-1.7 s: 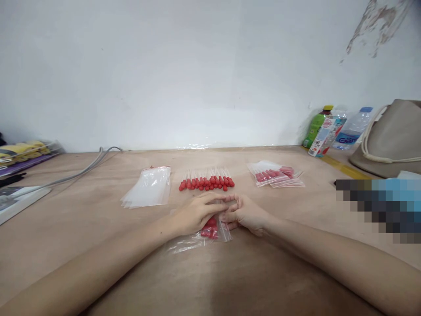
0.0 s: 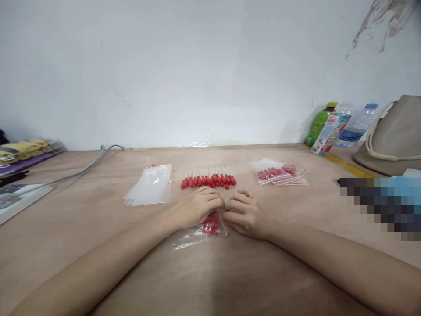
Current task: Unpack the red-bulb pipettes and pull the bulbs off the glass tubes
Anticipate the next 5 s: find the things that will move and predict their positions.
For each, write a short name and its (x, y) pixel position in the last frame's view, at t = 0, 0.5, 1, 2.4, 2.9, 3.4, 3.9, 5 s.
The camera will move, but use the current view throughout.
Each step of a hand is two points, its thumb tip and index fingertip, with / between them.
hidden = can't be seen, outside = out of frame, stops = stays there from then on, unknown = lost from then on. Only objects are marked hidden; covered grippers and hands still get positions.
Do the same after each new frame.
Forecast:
clear zip bag: (201, 230) (201, 230) (201, 231) (206, 218) (207, 217) stops
red-bulb glass pipettes: hidden hidden hidden hidden (217, 214) (223, 200) (253, 156) (237, 179)
right hand: (227, 214)/(225, 218) (226, 216)/(230, 222) (228, 217)/(230, 221) (216, 220)/(215, 215) (218, 227)/(218, 224) (228, 199)/(225, 200) (257, 159)/(256, 157) (239, 185)/(238, 182)

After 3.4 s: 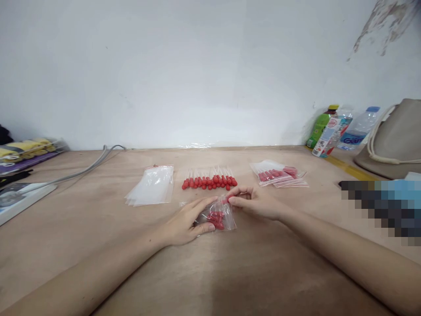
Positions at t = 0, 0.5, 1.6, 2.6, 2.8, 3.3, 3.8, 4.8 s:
red-bulb glass pipettes: (224, 201) (254, 158) (238, 180) (239, 181) (239, 181) (239, 181) (239, 181) hidden
red-bulb glass pipettes: hidden hidden hidden (220, 214) (221, 214) (229, 203) (257, 155) (241, 179)
right hand: (229, 200)/(226, 201) (258, 161)/(258, 158) (240, 186)/(239, 183) (225, 220)/(222, 210) (223, 227)/(220, 215) (230, 208)/(224, 204) (266, 155)/(263, 149) (244, 187)/(241, 180)

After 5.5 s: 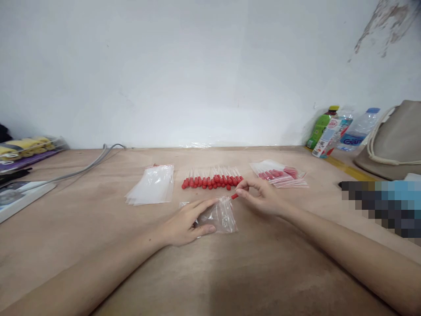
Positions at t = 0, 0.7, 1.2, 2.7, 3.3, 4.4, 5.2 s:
clear zip bag: (210, 218) hidden hidden (169, 171) (157, 184) stops
clear zip bag: (274, 172) (274, 172) (274, 172) (272, 158) (222, 219) (210, 226) (210, 227)
red-bulb glass pipette: (232, 197) (229, 169) hidden hidden hidden hidden hidden
right hand: (238, 192)/(237, 194) (230, 169)/(232, 170) (232, 212)/(222, 199) (293, 151)/(293, 151) (230, 204)/(231, 208) (222, 210)/(230, 199) (232, 214)/(231, 218)

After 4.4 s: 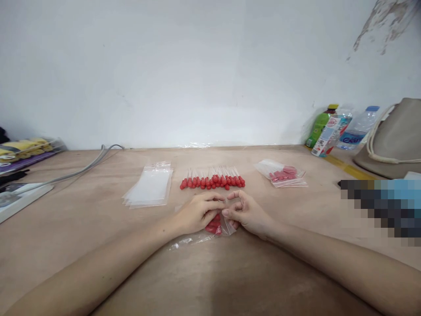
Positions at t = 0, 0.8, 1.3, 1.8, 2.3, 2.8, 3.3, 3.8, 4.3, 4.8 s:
clear zip bag: (207, 228) (206, 229) (206, 228) (206, 225) (208, 220) (209, 216) stops
pair of red-bulb glass pipettes: hidden hidden hidden hidden hidden (214, 207) (223, 201) (256, 153) (208, 169) (221, 177)
right hand: (220, 211)/(229, 199) (230, 215)/(229, 218) (231, 213)/(230, 220) (230, 212)/(229, 219) (227, 205)/(226, 214) (218, 214)/(219, 209) (225, 203)/(222, 204) (264, 152)/(259, 149) (211, 170)/(207, 171) (221, 176)/(218, 175)

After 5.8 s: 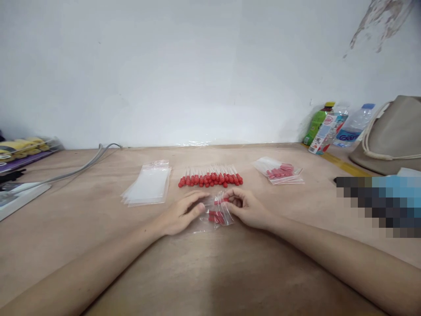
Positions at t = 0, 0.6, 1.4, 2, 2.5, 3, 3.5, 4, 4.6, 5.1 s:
red-bulb glass pipette: (222, 201) (246, 174) (199, 175) hidden hidden hidden hidden hidden hidden hidden
red-bulb glass pipettes: (214, 217) (214, 217) (214, 217) (214, 217) (214, 217) (215, 218) (216, 223) (218, 210) (227, 201) (255, 153)
left hand: (203, 205)/(211, 196) (197, 177)/(198, 176) (190, 183)/(190, 175) (208, 209)/(213, 197) (215, 219)/(220, 200) (216, 224)/(223, 198) (214, 228)/(223, 203) (214, 227)/(222, 200) (213, 225)/(221, 197) (215, 238)/(227, 211)
right hand: (222, 204)/(223, 203) (256, 165)/(257, 167) (197, 175)/(199, 174) (226, 207)/(222, 206) (220, 223)/(214, 215) (225, 233)/(219, 211) (224, 238)/(221, 226) (224, 221)/(221, 211) (229, 199)/(224, 197) (262, 149)/(260, 148)

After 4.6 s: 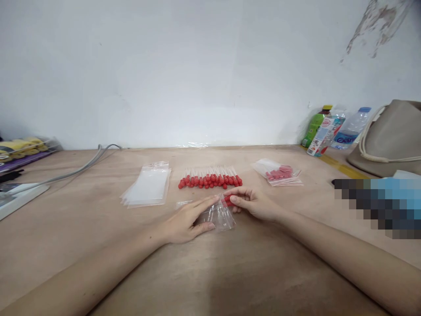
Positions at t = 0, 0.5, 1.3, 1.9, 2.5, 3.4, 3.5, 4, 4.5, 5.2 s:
clear zip bag: (209, 216) (209, 217) (208, 217) (203, 220) (200, 222) (152, 185) stops
clear zip bag: (276, 170) (276, 170) (276, 170) (276, 170) (274, 170) (206, 220) (203, 219) (206, 219) (207, 220) (202, 223)
red-bulb glass pipettes: (227, 202) (254, 155) (231, 177) stops
left hand: (213, 226)/(221, 198) (215, 240)/(227, 212) (215, 238)/(226, 211) (208, 205)/(216, 199) (201, 206)/(195, 205) (176, 169)/(177, 162) (203, 192)/(205, 180) (213, 230)/(220, 202) (213, 230)/(221, 203) (216, 215)/(227, 210)
right hand: (229, 200)/(224, 198) (262, 151)/(260, 150) (230, 182)/(227, 173) (232, 233)/(224, 222) (280, 172)/(282, 169) (222, 217)/(217, 217) (218, 223)/(213, 225) (231, 219)/(235, 219) (231, 221)/(233, 223) (228, 216)/(224, 219)

